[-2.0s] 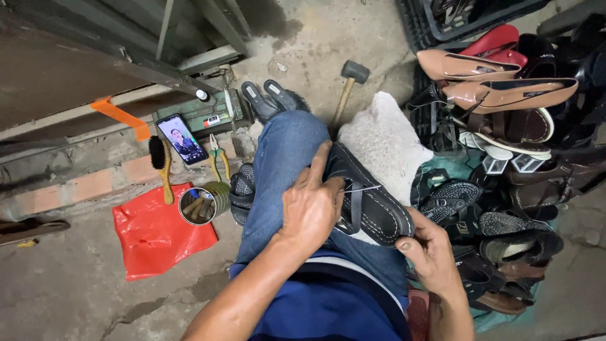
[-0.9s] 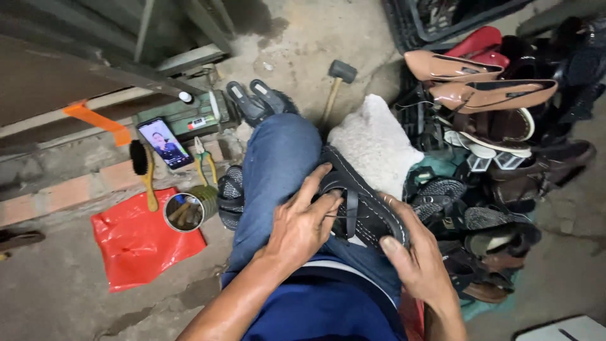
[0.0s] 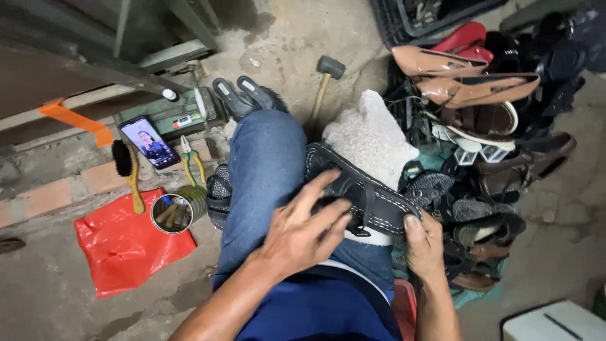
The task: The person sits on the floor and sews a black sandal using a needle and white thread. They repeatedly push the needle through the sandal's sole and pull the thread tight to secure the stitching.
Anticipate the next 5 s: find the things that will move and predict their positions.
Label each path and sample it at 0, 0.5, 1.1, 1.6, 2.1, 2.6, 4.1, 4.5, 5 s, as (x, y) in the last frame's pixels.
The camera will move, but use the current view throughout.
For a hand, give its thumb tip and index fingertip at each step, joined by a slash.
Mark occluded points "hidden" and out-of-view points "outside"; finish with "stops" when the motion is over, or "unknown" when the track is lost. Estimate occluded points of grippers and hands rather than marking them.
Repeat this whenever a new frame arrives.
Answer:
black sandal with white stitching: (362, 191) (361, 194) (361, 194) (363, 193) (364, 194) (355, 195) (322, 199) stops
sewing awl needle: (326, 215) (322, 224) (327, 221) (329, 219) (323, 210) (312, 197) (297, 191) stops
white thread: (340, 214) (337, 217) hidden hidden hidden hidden (382, 180) (363, 183) (360, 186)
left hand: (345, 219)/(346, 206) (315, 246)/(323, 215) (322, 240)/(344, 207) (327, 234)/(344, 205) (329, 230)/(341, 200) (315, 214)/(333, 193) (304, 191)/(309, 149) (307, 189)/(312, 148) (307, 190)/(319, 151)
right hand: (410, 216)/(399, 225) (411, 216)/(401, 230) (412, 218)/(409, 237) (410, 219)/(400, 234) (395, 227)/(380, 213) (365, 232)/(375, 197) (413, 181)/(424, 190) (373, 180)/(376, 186) (384, 233)/(379, 230)

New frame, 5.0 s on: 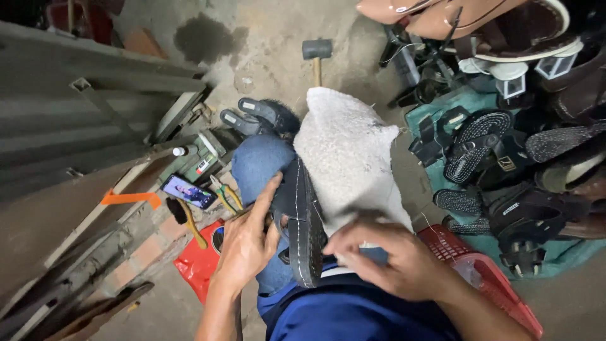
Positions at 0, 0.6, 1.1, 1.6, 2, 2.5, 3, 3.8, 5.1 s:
black sandal with white stitching: (300, 220) (296, 222) (301, 221) (280, 229) (309, 218) (315, 216) (317, 216) (305, 219) (329, 200)
sewing awl needle: (269, 222) (266, 224) (249, 241) (249, 253) (290, 233) (294, 230) (293, 229) hidden hidden
white thread: (320, 202) (319, 208) (274, 226) (268, 224) (297, 221) (309, 222) (309, 221) (389, 192) hidden
left hand: (281, 216)/(276, 175) (285, 224)/(266, 180) (262, 241)/(242, 230) (265, 246)/(261, 230) (289, 252)/(294, 243) (291, 222)/(284, 226) (291, 224)/(291, 221) (285, 226)/(287, 223) (311, 214)/(307, 212)
right hand: (341, 256)/(334, 255) (331, 215)/(321, 189) (339, 228)/(328, 225) (295, 297)/(298, 218) (324, 280)/(331, 214) (347, 269)/(353, 232) (350, 273)/(349, 221) (437, 175)/(437, 172) (351, 231)/(346, 210)

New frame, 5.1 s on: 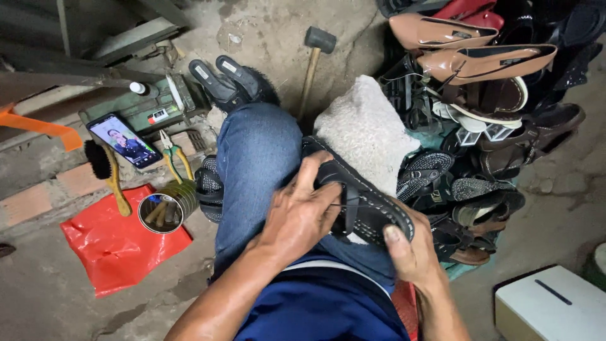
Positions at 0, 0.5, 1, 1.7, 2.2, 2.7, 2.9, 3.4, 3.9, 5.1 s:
black sandal with white stitching: (358, 192) (357, 188) (359, 190) (360, 201) (373, 196) (382, 191) (381, 195) (381, 203) (364, 198) (388, 191)
sewing awl needle: hidden (253, 177) (237, 164) hidden hidden hidden hidden hidden hidden hidden
lighter with red top: (164, 115) (164, 115) (164, 115) (164, 115) (164, 115) (164, 115) (164, 115) (167, 117) (173, 139) (308, 235)
left hand: (332, 202)/(332, 200) (266, 194)/(276, 194) (243, 168)/(257, 173) (268, 178)/(256, 150) (230, 189)/(226, 169) (157, 130)/(170, 134) (149, 116)/(170, 133) (154, 120)/(158, 131) (162, 138)/(167, 141) (335, 247)/(330, 221)
right hand: (390, 228)/(363, 205) (419, 218)/(409, 220) (421, 214)/(411, 220) (411, 230)/(412, 217) (415, 225)/(435, 219) (446, 216)/(448, 192) (441, 213)/(450, 221) (447, 234)/(442, 217) (431, 221)/(417, 229) (402, 249)/(395, 233)

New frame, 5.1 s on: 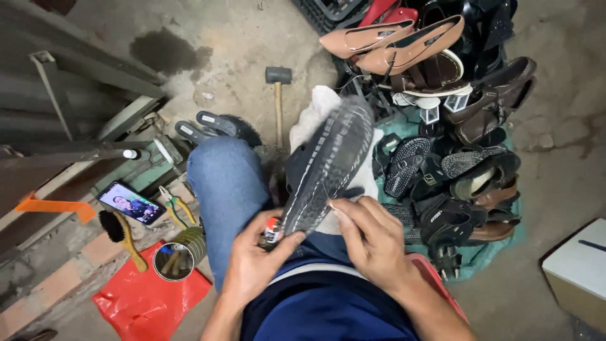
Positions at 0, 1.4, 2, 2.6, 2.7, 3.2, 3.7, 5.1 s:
black sandal with white stitching: (324, 170) (317, 166) (325, 164) (326, 160) (324, 161) (320, 167) (321, 166) (311, 161)
white thread: (328, 189) (310, 197) (318, 193) (318, 191) (317, 191) (308, 197) (310, 197) hidden
lighter with red top: (272, 230) (294, 200) (302, 195) (297, 198) (296, 203) (295, 202) (297, 202) (228, 203)
left hand: (298, 235)/(289, 214) (288, 187)/(300, 208) (302, 197)/(301, 199) (297, 197)/(311, 189) (292, 194)/(307, 198) (289, 188)/(299, 204) (292, 185)/(311, 201) (254, 197)/(245, 196)
right hand: (342, 214)/(334, 202) (325, 215)/(319, 211) (327, 211)/(322, 210) (329, 211)/(322, 206) (328, 211)/(321, 206) (320, 217)/(311, 209) (322, 216)/(316, 217) (377, 191)/(365, 190)

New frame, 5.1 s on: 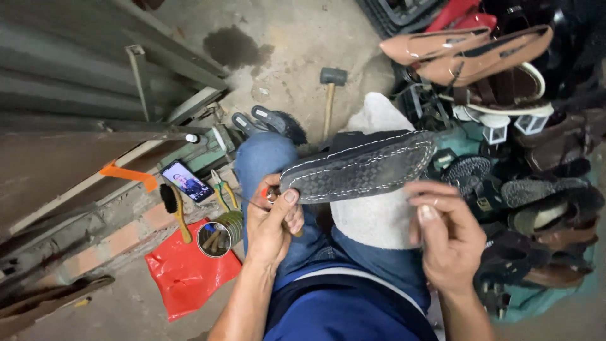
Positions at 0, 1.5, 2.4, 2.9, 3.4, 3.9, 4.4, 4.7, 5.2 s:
black sandal with white stitching: (356, 167) (358, 143) (356, 141) (354, 144) (359, 144) (368, 150) (366, 146) (367, 147) (372, 147)
sewing awl needle: hidden hidden hidden hidden (332, 202) (353, 220) hidden hidden hidden
lighter with red top: (271, 195) (204, 159) stops
slim white-handled knife: (220, 139) (220, 139) (220, 139) (219, 133) (371, 185) (396, 198) (385, 201) stops
left hand: (295, 193)/(287, 190) (198, 159)/(200, 161) (219, 160)/(214, 158) (220, 151)/(219, 148) (340, 207)/(342, 192) (368, 219)/(368, 205) (358, 232)/(368, 207) (355, 231)/(367, 207) (321, 249)/(332, 227)
right hand: (421, 208)/(408, 204) (387, 182)/(377, 181) (384, 181)/(374, 172) (382, 180)/(375, 181) (383, 201)/(375, 181) (384, 197)/(385, 183) (379, 202)/(384, 180) (380, 201)/(384, 181) (383, 201)/(385, 187)

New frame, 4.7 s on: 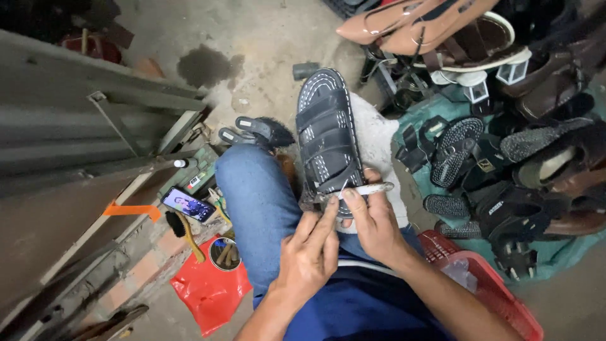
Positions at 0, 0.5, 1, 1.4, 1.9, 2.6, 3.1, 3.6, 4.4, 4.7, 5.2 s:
black sandal with white stitching: (329, 142) (334, 140) (337, 141) (317, 147) (318, 145) (343, 147) (318, 151) (345, 189) stops
slim white-handled knife: (360, 191) (361, 189) (347, 190) (196, 222) (214, 237) (204, 161) stops
left hand: (328, 229)/(333, 204) (298, 254)/(303, 231) (318, 216)/(312, 202) (206, 236)/(205, 232) (222, 244)/(224, 244) (211, 172)/(209, 176) (207, 205)/(197, 190) (320, 239)/(330, 216) (326, 229)/(327, 213) (325, 227)/(325, 214) (321, 225)/(322, 219)
right hand: (351, 193)/(354, 171) (356, 192)/(357, 177) (364, 195)/(369, 172) (335, 193)/(345, 177) (337, 187)/(346, 178) (361, 197)/(372, 173) (353, 188)/(347, 175) (386, 214)/(385, 207) (388, 207)/(385, 210) (388, 208)/(389, 215) (384, 216)/(378, 202)

